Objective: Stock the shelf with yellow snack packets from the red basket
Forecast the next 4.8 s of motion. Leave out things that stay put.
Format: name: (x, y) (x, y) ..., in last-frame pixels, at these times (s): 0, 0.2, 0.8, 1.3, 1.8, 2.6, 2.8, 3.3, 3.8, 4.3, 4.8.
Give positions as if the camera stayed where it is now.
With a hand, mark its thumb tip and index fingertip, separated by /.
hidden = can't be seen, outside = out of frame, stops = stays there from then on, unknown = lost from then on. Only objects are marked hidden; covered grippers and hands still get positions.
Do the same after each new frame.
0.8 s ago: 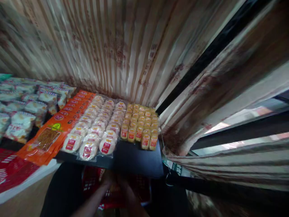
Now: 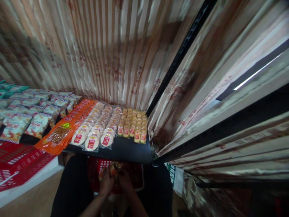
yellow snack packet with red label: (113, 171) (113, 172) (113, 169) (115, 160) (121, 155) (128, 144) (129, 142) (131, 137) stops
left hand: (111, 175)/(112, 167) (111, 176)/(111, 167) (108, 174)/(110, 164) (110, 162)/(109, 155) (118, 157)/(116, 152) (125, 146)/(126, 141) (125, 145)/(127, 140) (126, 141)/(128, 136) (126, 141)/(128, 135) (126, 145)/(129, 138) (128, 146)/(131, 136)
right hand: (114, 172)/(115, 173) (117, 175)/(117, 174) (117, 177)/(116, 172) (121, 170)/(119, 162) (125, 162)/(124, 156) (132, 150)/(131, 146) (132, 148)/(131, 143) (133, 144)/(133, 139) (133, 144)/(132, 139) (134, 146)/(131, 142) (140, 141)/(145, 135)

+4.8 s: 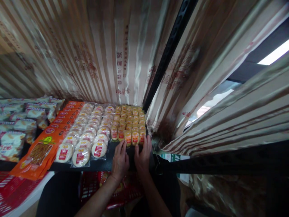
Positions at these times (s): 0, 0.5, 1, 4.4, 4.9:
left hand: (124, 153)/(127, 141) (125, 153)/(128, 141) (124, 155)/(128, 143) (110, 178)/(113, 179) (109, 179)/(109, 176)

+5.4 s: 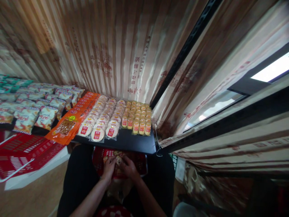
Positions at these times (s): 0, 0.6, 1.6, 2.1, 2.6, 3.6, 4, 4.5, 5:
yellow snack packet with red label: (118, 160) (118, 159) (122, 151) (122, 149) (124, 151) (128, 150) (129, 140) (129, 134) (129, 131)
left hand: (118, 157)/(117, 158) (117, 156)/(116, 156) (119, 147)/(116, 144) (118, 148)/(116, 143) (119, 152)/(118, 149) (130, 156)/(127, 152) (129, 145)/(127, 141) (128, 138)/(127, 135) (128, 134)/(127, 131)
right hand: (119, 161)/(118, 158) (120, 162)/(118, 157) (127, 151)/(124, 146) (131, 148)/(127, 146) (132, 149)/(130, 145) (131, 148)/(134, 140) (131, 147)/(131, 139) (131, 141)/(131, 133) (131, 138)/(132, 131)

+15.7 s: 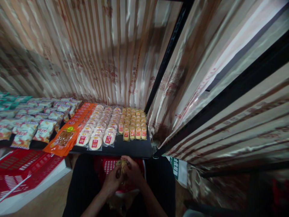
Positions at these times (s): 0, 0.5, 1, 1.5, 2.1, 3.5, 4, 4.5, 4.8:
yellow snack packet with red label: (123, 166) (122, 162) (123, 159) (122, 156) (120, 155) (120, 149) (120, 147) (120, 140) (120, 137)
left hand: (124, 172)/(124, 168) (123, 167)/(126, 164) (123, 164)/(125, 162) (125, 161)/(124, 161) (120, 158)/(119, 156) (119, 154)/(119, 152) (119, 150)/(119, 149) (118, 146)/(118, 141) (118, 144)/(117, 138)
right hand: (125, 166)/(121, 158) (125, 163)/(124, 154) (127, 160)/(126, 152) (126, 155)/(125, 151) (124, 160)/(121, 159) (123, 155)/(122, 155) (123, 152)/(122, 153) (122, 147)/(121, 144) (122, 144)/(123, 139)

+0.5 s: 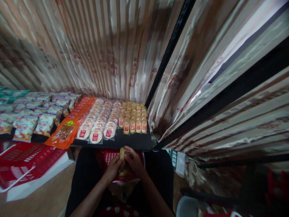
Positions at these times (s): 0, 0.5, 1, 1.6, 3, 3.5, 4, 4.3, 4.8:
yellow snack packet with red label: (122, 155) (124, 152) (122, 149) (120, 148) (120, 143) (121, 140) (120, 134) (120, 131) (120, 128)
left hand: (123, 159)/(126, 157) (123, 156)/(125, 155) (125, 154)/(124, 154) (120, 151)/(120, 149) (119, 147)/(119, 145) (119, 144)/(120, 142) (118, 140)/(118, 135) (118, 137)/(117, 132) (119, 135)/(119, 130)
right hand: (125, 156)/(124, 147) (127, 153)/(127, 145) (126, 149)/(126, 144) (124, 153)/(122, 152) (123, 149)/(123, 148) (123, 146)/(123, 146) (122, 141)/(121, 138) (123, 138)/(123, 132) (121, 136)/(122, 130)

